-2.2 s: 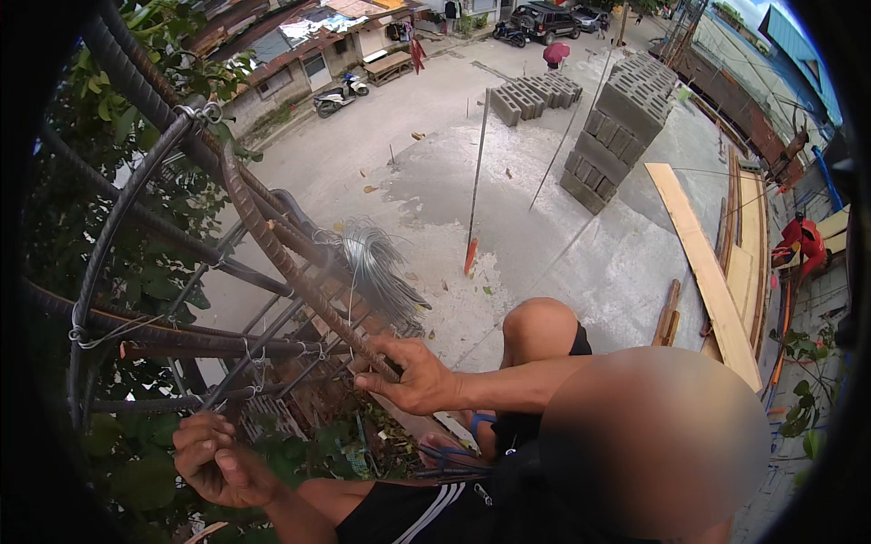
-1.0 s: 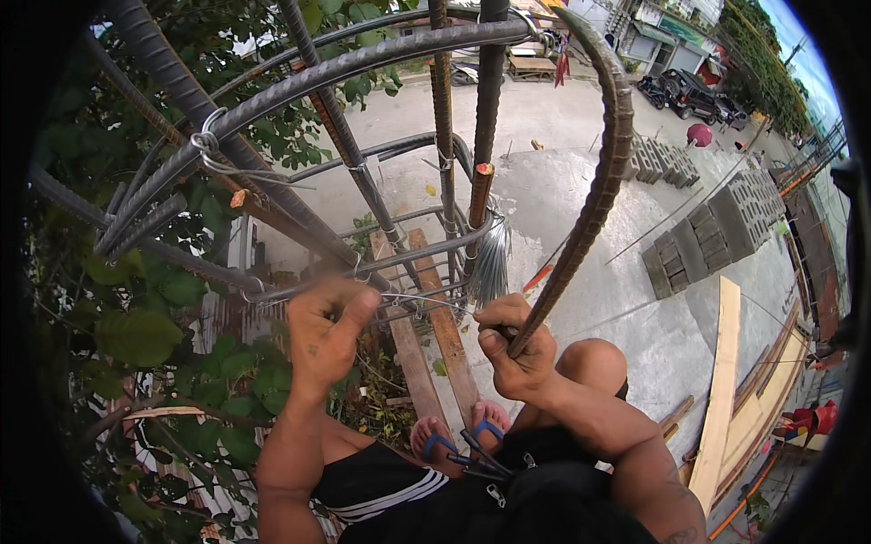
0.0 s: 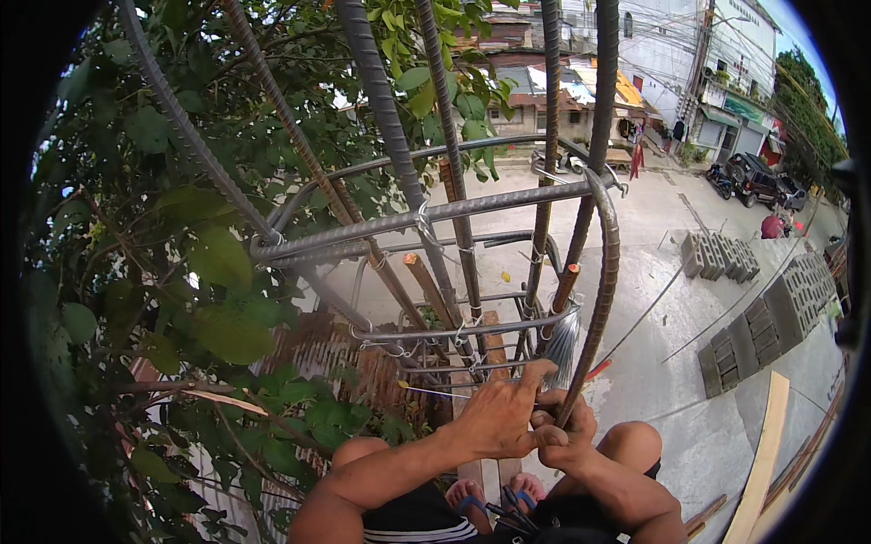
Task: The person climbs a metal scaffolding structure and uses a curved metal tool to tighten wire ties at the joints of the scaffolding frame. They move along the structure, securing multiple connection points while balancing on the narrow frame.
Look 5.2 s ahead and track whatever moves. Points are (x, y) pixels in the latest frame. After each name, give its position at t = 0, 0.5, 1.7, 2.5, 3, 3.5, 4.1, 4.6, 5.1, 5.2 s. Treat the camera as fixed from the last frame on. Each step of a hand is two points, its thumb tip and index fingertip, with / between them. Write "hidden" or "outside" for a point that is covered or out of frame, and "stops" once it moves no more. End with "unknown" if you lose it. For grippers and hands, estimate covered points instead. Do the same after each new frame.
curved rebar tying hook: (603, 302) (685, 321) (439, 366) (588, 330) (531, 307) (547, 263) (541, 292) (527, 293) (547, 298) (546, 300)
short piece of silver tie wire: (456, 392) (548, 403) (478, 435) (261, 265) hidden hidden hidden (278, 256) (273, 260) (265, 260)
left hand: (569, 427)/(539, 373) (530, 431)/(525, 393) (487, 435)/(478, 423) (224, 241)/(261, 244) (244, 198)/(285, 204) (255, 198)/(283, 201) (252, 201)/(267, 186) (234, 206)/(264, 184) (230, 228)/(266, 203) (230, 239)/(269, 209)
right hand: (530, 419)/(542, 406) (544, 433)/(557, 409) (508, 461)/(493, 447) (587, 454)/(592, 447) (519, 350)/(502, 298) (540, 319)/(507, 250) (531, 335)/(505, 271) (527, 368)/(506, 288) (546, 384)/(535, 331) (546, 382)/(538, 336)

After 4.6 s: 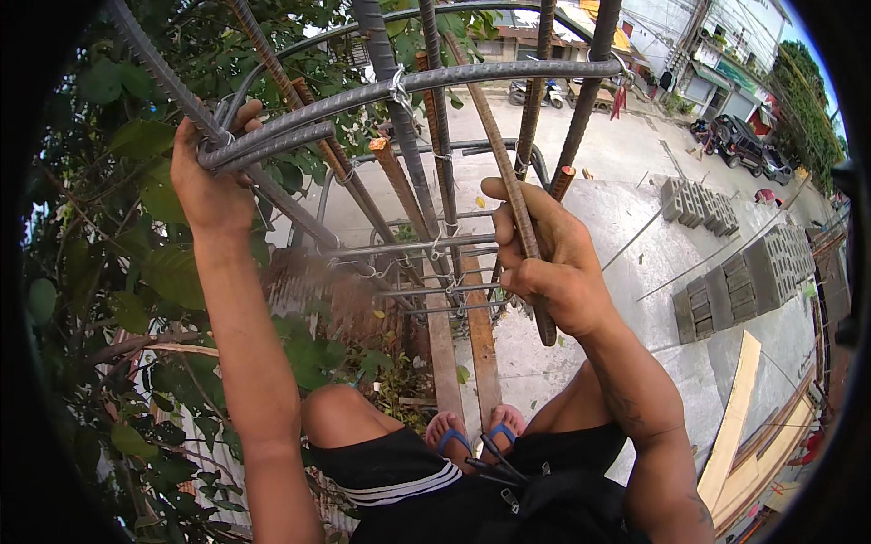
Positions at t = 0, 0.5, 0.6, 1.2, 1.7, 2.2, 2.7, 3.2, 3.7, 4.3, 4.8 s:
curved rebar tying hook: (514, 197) (534, 210) (533, 213) (520, 231) (472, 281) (363, 306) (288, 307) (224, 310) (295, 306) (245, 260) (228, 280)
short piece of silver tie wire: (234, 174) (228, 179) (219, 180) (216, 201) (218, 176) (237, 182) (254, 188) (237, 200) (179, 157) (215, 211) (214, 200)
left hand: (185, 124)/(218, 98) (181, 148)/(220, 117) (180, 161)/(224, 124) (182, 177)/(215, 155) (213, 183)/(234, 157) (250, 172)/(289, 169) (263, 179)/(287, 176) (231, 189)/(271, 176) (181, 125)/(216, 126) (204, 177)/(228, 182) (205, 181)/(226, 176)
right hand: (516, 284)/(489, 192) (534, 306)/(520, 247) (533, 304)/(523, 253) (502, 354)/(510, 342) (489, 378)/(494, 360) (356, 367)/(363, 329) (254, 354)/(281, 300) (196, 404)/(228, 322) (261, 405)/(297, 352) (231, 413)/(257, 346) (210, 419)/(235, 352)

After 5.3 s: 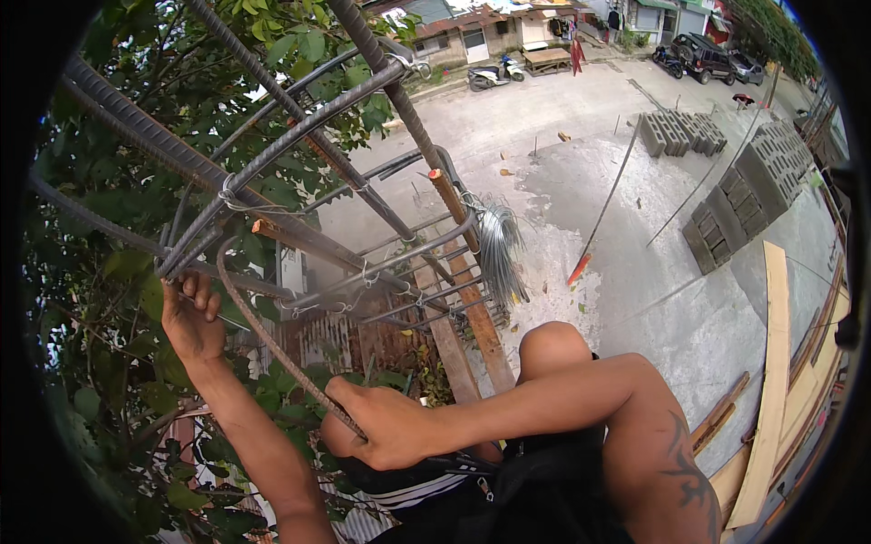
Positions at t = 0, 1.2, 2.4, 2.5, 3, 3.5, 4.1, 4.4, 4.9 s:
curved rebar tying hook: (283, 356) (295, 391) (486, 196) (526, 202) (468, 229) (334, 182) (336, 185) (373, 295) (396, 412)
short piece of silver tie wire: (211, 313) (385, 397) (166, 268) (167, 259) (176, 213) (180, 229) (151, 311) (141, 367) (196, 168)
left hand: (161, 279)/(179, 275) (371, 409)/(390, 408) (169, 286)/(193, 293) (165, 249)/(190, 245) (175, 238)/(188, 218) (184, 252)/(193, 236) (145, 327)/(152, 331) (145, 358)/(145, 385) (192, 172)/(204, 179)
right hand: (355, 436)/(337, 392) (397, 401)/(394, 379) (503, 334)/(496, 320) (548, 324)/(541, 312) (523, 304)/(535, 299) (332, 258)/(345, 236) (329, 262)/(362, 227) (410, 388)/(421, 347) outside/(520, 501)

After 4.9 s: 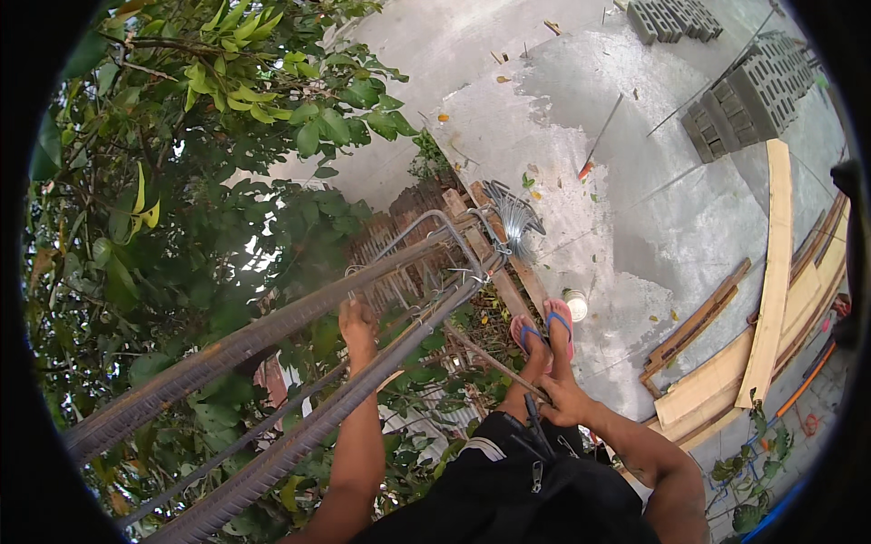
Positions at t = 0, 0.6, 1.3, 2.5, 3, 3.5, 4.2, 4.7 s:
curved rebar tying hook: (498, 366) (492, 363) (465, 317) (481, 301) (479, 296) (467, 306) (461, 310) (459, 311)
short piece of silver tie wire: (352, 298) (391, 240) (385, 240) (396, 248) (398, 245) (396, 243) stops
left hand: (354, 302)/(363, 301) (380, 249)/(379, 242) (371, 247)/(370, 240) (400, 264)/(409, 269) (409, 259)/(421, 252) (413, 250)/(425, 252) (399, 244)/(423, 251) (404, 249)/(419, 248)
right hand: (543, 405)/(538, 387) (527, 409)/(524, 383) (480, 369)/(492, 357) (496, 352)/(499, 347) (500, 344)/(506, 337) (493, 357)/(492, 330) (482, 369)/(486, 360) (497, 360)/(496, 337)

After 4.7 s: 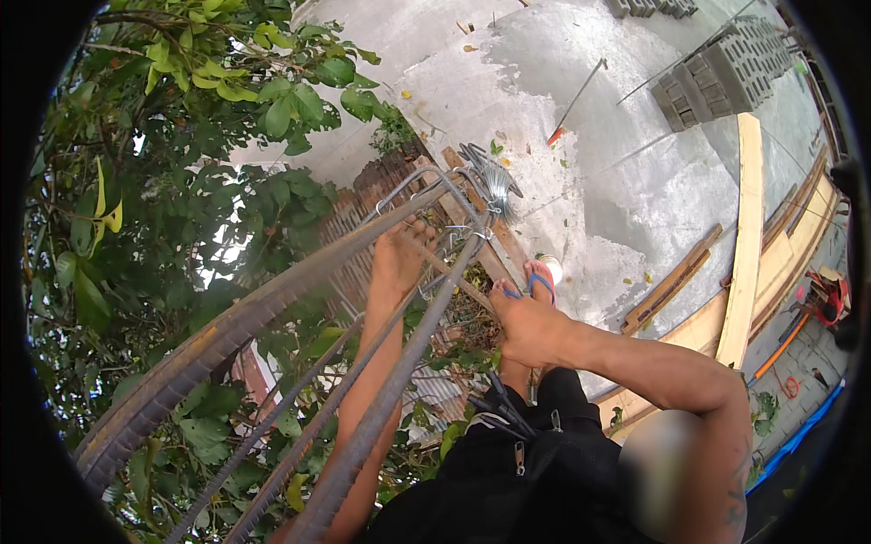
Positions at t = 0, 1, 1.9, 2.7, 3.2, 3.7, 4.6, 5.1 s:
curved rebar tying hook: (463, 283) (443, 322) (441, 322) (465, 310) (470, 305) (457, 306) (471, 290) (477, 293)
short piece of silver tie wire: (385, 211) (385, 218) (394, 230) (397, 228) (399, 239) (393, 236) (382, 236) (390, 242)
left hand: (398, 220)/(412, 218) (389, 223)/(379, 210) (386, 217)/(383, 212) (391, 227)/(385, 218) (369, 252)/(387, 246) (385, 240)/(381, 227) (377, 242)/(363, 243) (365, 253)/(372, 247)
right hand: (508, 331)/(503, 307) (468, 367)/(480, 346) (464, 367)/(461, 357) (493, 363)/(495, 346) (499, 360)/(503, 356) (479, 379)/(493, 361) (508, 359)/(519, 329) (516, 362)/(520, 334)

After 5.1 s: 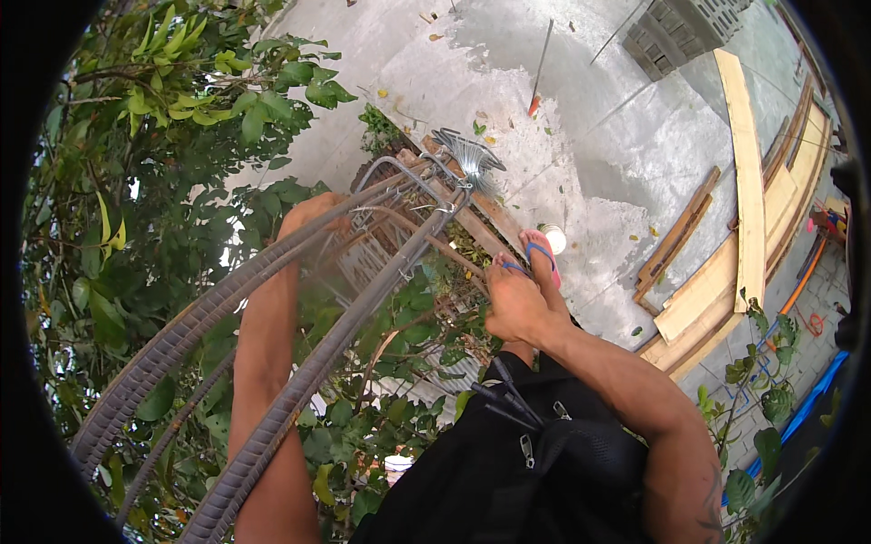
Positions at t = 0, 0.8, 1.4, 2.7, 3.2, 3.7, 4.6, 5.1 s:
curved rebar tying hook: (446, 250) (465, 271) (430, 267) (389, 252) (400, 263) (409, 287) (440, 263) (438, 260)
left hand: (337, 230)/(345, 226) (345, 229)/(346, 223) (343, 225)/(342, 219) (349, 219)/(349, 219) (352, 216)/(351, 217) (351, 215)/(351, 215) (345, 211)/(353, 207) (352, 226)/(343, 210)
right hand: (497, 313)/(497, 284) (484, 346)/(484, 319) (454, 325)/(449, 283) (432, 311)/(445, 275) (465, 301)/(454, 260) (451, 337)/(466, 318) (480, 302)/(496, 295) (488, 298)/(498, 298)

